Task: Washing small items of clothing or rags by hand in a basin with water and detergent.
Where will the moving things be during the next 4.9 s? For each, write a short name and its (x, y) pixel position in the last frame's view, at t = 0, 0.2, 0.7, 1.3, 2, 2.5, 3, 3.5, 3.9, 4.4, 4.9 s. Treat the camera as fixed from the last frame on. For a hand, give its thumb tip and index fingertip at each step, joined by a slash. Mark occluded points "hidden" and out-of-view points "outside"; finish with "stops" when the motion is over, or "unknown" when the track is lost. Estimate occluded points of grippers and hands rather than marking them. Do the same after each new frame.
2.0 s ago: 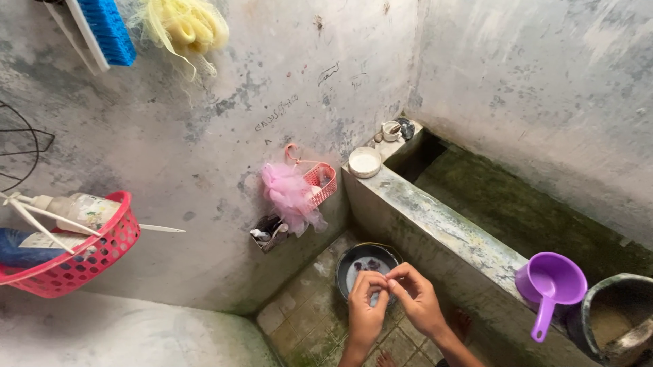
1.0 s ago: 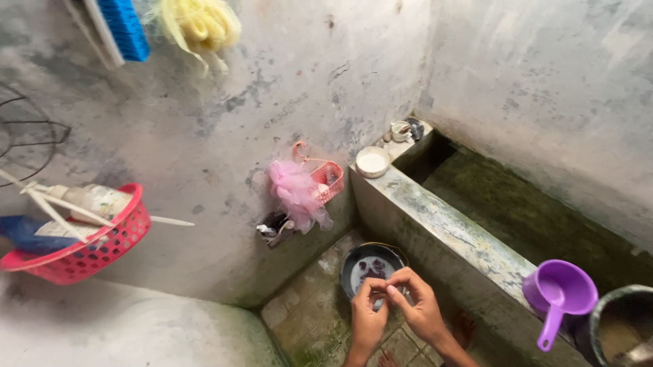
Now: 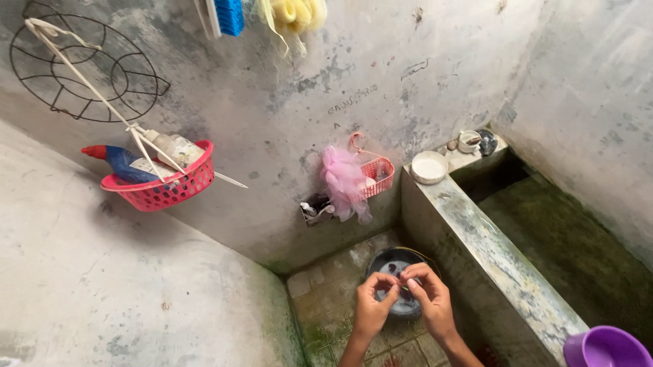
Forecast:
left hand: (398, 286)/(396, 283) (400, 285)/(399, 283) (400, 284)/(397, 283) (400, 276)/(400, 273) (393, 281)/(392, 280) (383, 298)/(380, 292) (390, 290)/(390, 287) (386, 297)/(385, 290) (376, 290)/(371, 267) (386, 290)/(384, 281) (384, 289)/(384, 285)
right hand: (410, 283)/(406, 280) (410, 284)/(407, 281) (410, 281)/(406, 279) (412, 274)/(408, 272) (398, 284)/(396, 280) (405, 276)/(401, 275) (406, 348)/(406, 338) (393, 273)/(384, 273) (376, 283)/(377, 258) (391, 312)/(396, 298) (387, 295)/(389, 291)

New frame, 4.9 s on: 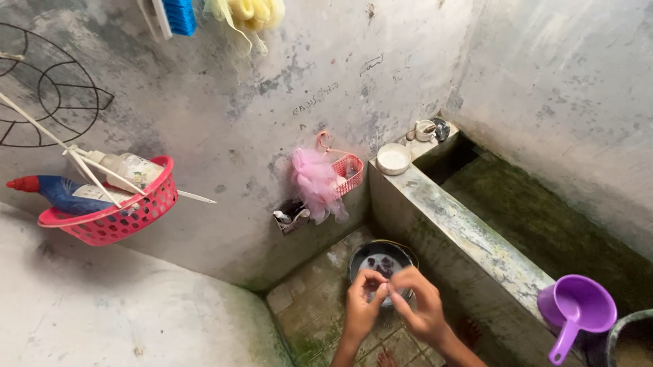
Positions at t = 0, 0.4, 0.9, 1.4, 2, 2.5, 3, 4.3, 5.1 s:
left hand: (386, 285)/(385, 281) (387, 288)/(384, 284) (383, 288)/(381, 283) (380, 285)/(378, 282) (388, 280)/(386, 274) (390, 284)/(388, 281) (387, 284)/(385, 279) (391, 283)/(389, 278) (392, 272)/(382, 252)
right hand: (393, 290)/(394, 285) (390, 301)/(391, 295) (388, 290)/(391, 287) (384, 275)/(385, 272) (391, 281)/(391, 276) (392, 283)/(392, 280) (391, 282)/(391, 280) (396, 284)/(395, 281) (479, 366)/(472, 341)

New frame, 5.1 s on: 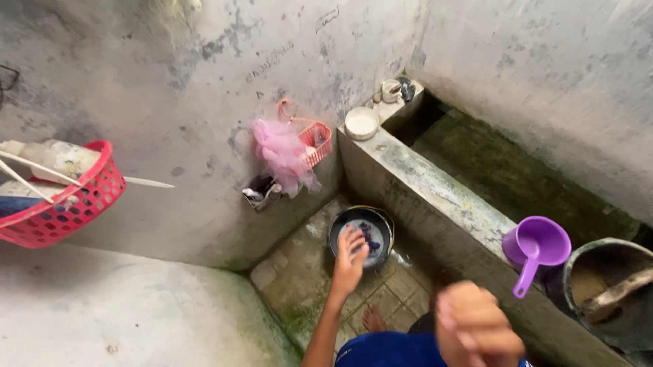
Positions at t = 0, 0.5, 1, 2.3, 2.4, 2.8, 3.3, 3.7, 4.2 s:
left hand: (364, 248)/(353, 230) (391, 327)/(386, 273) (357, 249)/(374, 230) (396, 264)/(387, 233) (396, 263)/(386, 231) (381, 274)/(376, 245) (351, 285)/(352, 239) (350, 287)/(359, 239) (368, 303)/(361, 251)
right hand: (447, 327)/(439, 304) (378, 242)/(361, 236) (370, 263)/(361, 238) (401, 266)/(381, 226) (399, 266)/(380, 227) (378, 299)/(368, 252) (357, 299)/(344, 254) (370, 321)/(344, 264) (378, 301)/(347, 245)

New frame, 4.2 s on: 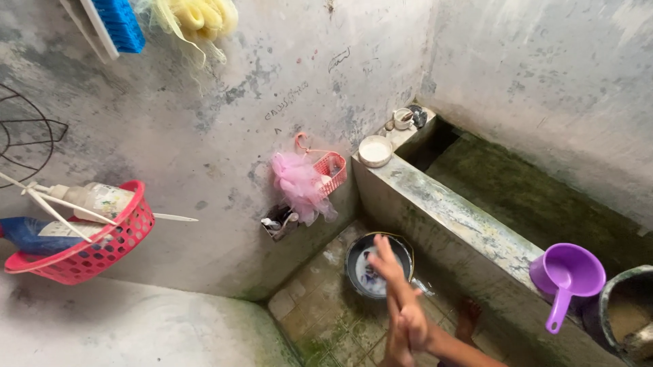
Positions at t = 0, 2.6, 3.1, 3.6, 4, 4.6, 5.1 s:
right hand: (398, 325)/(365, 268) (419, 271)/(406, 228) (411, 279)/(392, 238) (414, 256)/(377, 241) (375, 305)/(362, 269) (387, 289)/(373, 255) (402, 269)/(383, 266)

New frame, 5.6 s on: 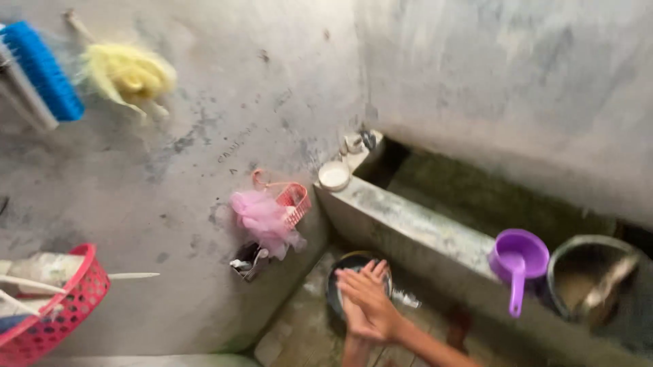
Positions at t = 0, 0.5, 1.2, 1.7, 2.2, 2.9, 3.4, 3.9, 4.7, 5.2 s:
left hand: (345, 278)/(373, 261) (403, 278)/(406, 251) (385, 242)/(386, 229) (385, 245)/(385, 240) (427, 285)/(436, 291) (339, 298)/(345, 277) (301, 303)/(316, 273) (289, 307)/(297, 260) (312, 291)/(316, 258) (247, 276)/(253, 244)
right hand: (352, 330)/(341, 281) (398, 256)/(358, 256) (530, 274)/(531, 290) (561, 347)/(553, 360) (405, 349)/(420, 356) (352, 262)/(349, 286) (309, 300)/(308, 266) (307, 282)/(300, 248) (320, 278)/(314, 238) (326, 307)/(312, 308)

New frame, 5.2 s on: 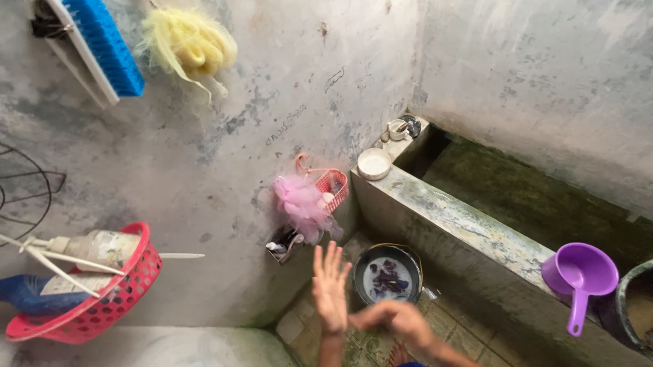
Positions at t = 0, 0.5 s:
left hand: (322, 280)/(320, 243) (378, 306)/(392, 287)
right hand: (398, 319)/(377, 315) (394, 277)/(408, 312)

